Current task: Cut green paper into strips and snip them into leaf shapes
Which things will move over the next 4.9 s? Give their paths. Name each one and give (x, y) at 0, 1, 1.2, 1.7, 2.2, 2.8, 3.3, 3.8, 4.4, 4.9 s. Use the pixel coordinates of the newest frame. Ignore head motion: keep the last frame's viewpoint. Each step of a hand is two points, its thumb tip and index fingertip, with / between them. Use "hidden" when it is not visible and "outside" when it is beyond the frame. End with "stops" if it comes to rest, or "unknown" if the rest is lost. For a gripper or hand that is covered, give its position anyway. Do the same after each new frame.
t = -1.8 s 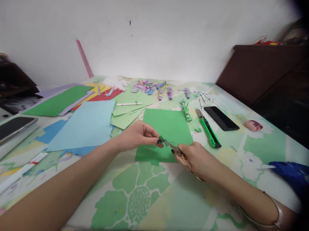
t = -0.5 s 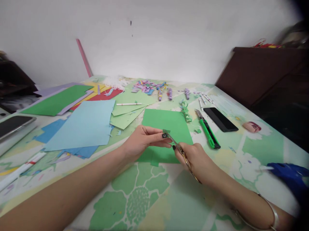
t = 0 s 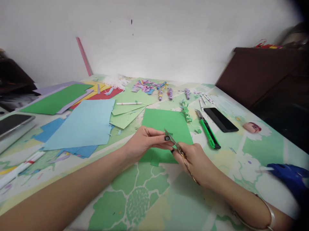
small green paper cutout: (168, 135) (168, 140) (168, 141) (168, 142) stops
left hand: (171, 139)/(174, 140) (167, 143)/(172, 144) (168, 144)/(172, 144) (167, 144)/(171, 143) (166, 143)/(170, 142) (166, 145)/(171, 145) (165, 145)/(170, 146) (165, 145)/(171, 147) (164, 145)/(169, 147) (163, 145)/(168, 147)

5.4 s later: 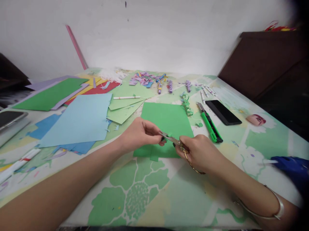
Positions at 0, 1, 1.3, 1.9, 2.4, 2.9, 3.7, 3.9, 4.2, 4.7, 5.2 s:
gold-handled scissors: (180, 144) (180, 145) (184, 138) (185, 131) (175, 125) stops
small green paper cutout: (165, 137) (163, 138) (165, 138) (165, 133) (169, 134) (173, 140) (172, 140) (172, 140) (173, 139) (175, 142) (172, 140)
left hand: (162, 139)/(166, 140) (160, 141)/(164, 142) (162, 139)/(164, 140) (166, 131)/(163, 132) (174, 136)/(169, 141) (177, 140)/(174, 146) (178, 142)/(175, 145) (180, 144)/(178, 144) (178, 141)/(178, 143) (176, 142)/(175, 146) (176, 142)/(176, 147)
right hand: (178, 146)/(187, 153) (179, 146)/(186, 152) (179, 140)/(190, 147) (188, 137)/(185, 134) (183, 129)/(182, 140) (177, 135)/(177, 142) (174, 136)/(176, 143) (174, 137)/(176, 144) (175, 135)/(176, 141) (177, 134)/(179, 140) (174, 141)/(174, 142)

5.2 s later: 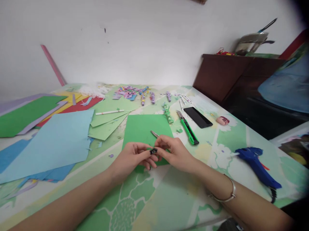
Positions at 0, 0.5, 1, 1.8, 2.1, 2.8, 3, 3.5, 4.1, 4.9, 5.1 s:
small green paper cutout: (154, 150) (154, 151) (169, 177) (162, 191) (157, 186) (155, 187) (153, 186) (151, 191) (152, 194) (165, 185) (163, 190)
left hand: (157, 151)/(158, 155) (157, 153)/(156, 155) (149, 156)/(158, 151) (145, 158)/(167, 162) (154, 174)/(162, 163) (155, 189)/(159, 164) (153, 191)/(158, 163) (152, 195)/(156, 165) (151, 197)/(156, 166) (157, 191)/(162, 181) (158, 194)/(164, 189)
right hand: (155, 149)/(156, 150) (157, 147)/(157, 149) (174, 175)/(175, 179) (167, 188)/(157, 180) (165, 188)/(156, 180) (166, 188)/(155, 186) (163, 187)/(154, 183) (161, 190)/(152, 188) (163, 196)/(151, 189) (168, 183)/(168, 184) (165, 186)/(166, 183)

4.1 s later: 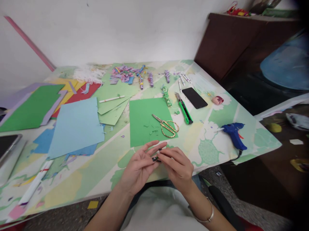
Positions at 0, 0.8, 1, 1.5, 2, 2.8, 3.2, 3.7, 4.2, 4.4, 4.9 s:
small green paper cutout: (157, 158) (165, 153) (164, 155) (163, 156) (161, 156) (159, 157) (159, 157) (158, 160) (158, 160) (160, 159) (162, 157)
left hand: (156, 160)/(158, 142) (160, 156)/(163, 151) (160, 158)/(164, 155) (160, 159)/(164, 157) (159, 157)/(163, 156) (157, 156)/(160, 154) (155, 159)/(159, 158) (157, 160)/(159, 161) (156, 160)/(158, 161) (156, 160)/(157, 162) (159, 158)/(159, 155)
right hand: (164, 159)/(156, 156) (167, 152)/(167, 152) (165, 153)/(165, 152) (164, 156)/(166, 153) (163, 155)/(165, 153) (162, 158)/(162, 154) (161, 158)/(161, 154) (161, 163)/(159, 158) (161, 164)/(159, 159) (161, 163)/(160, 157) (165, 157)/(165, 153)

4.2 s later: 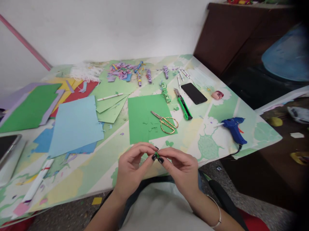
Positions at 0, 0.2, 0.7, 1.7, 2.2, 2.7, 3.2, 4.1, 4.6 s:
blue hot glue gun: (234, 127) (234, 127) (234, 127) (236, 126) (265, 126) (200, 149) (196, 152) stops
small green paper cutout: (157, 155) (158, 155) (161, 152) (169, 147) (165, 146) (165, 148) (167, 151) stops
left hand: (154, 155)/(157, 156) (155, 155)/(156, 158) (158, 154)/(158, 150) (167, 147)/(169, 146) (164, 146)/(165, 145) (163, 147)/(163, 146) (163, 150)/(165, 150) stops
right hand: (160, 160)/(158, 154) (160, 159)/(158, 153) (164, 152)/(164, 149) (225, 134)/(241, 130) (250, 131)/(250, 129) (193, 155)/(190, 162) (191, 160)/(191, 171) stops

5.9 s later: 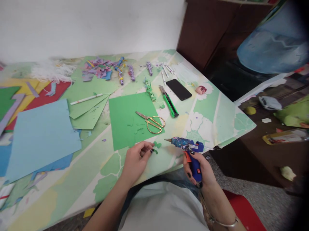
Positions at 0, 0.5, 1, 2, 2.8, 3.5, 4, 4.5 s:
blue hot glue gun: (190, 149) (195, 148) (197, 148) (199, 149) (207, 144) (191, 128) stops
small green paper cutout: (155, 151) (157, 144) (157, 144) (158, 144) (157, 144) (158, 143) (154, 143) (151, 146)
left hand: (150, 150)/(153, 151) (153, 143)/(155, 144) (153, 143)/(155, 144) (155, 142)/(155, 144) (153, 145)/(154, 144) (156, 144)/(155, 145) (153, 145)/(150, 148) (150, 149)/(147, 150)
right hand: (189, 152)/(185, 164) (194, 151)/(189, 162) (196, 152)/(190, 162) (197, 153)/(191, 162) (205, 148)/(196, 155) (193, 137)/(197, 129) (167, 147)/(163, 142) (159, 148)/(156, 149)

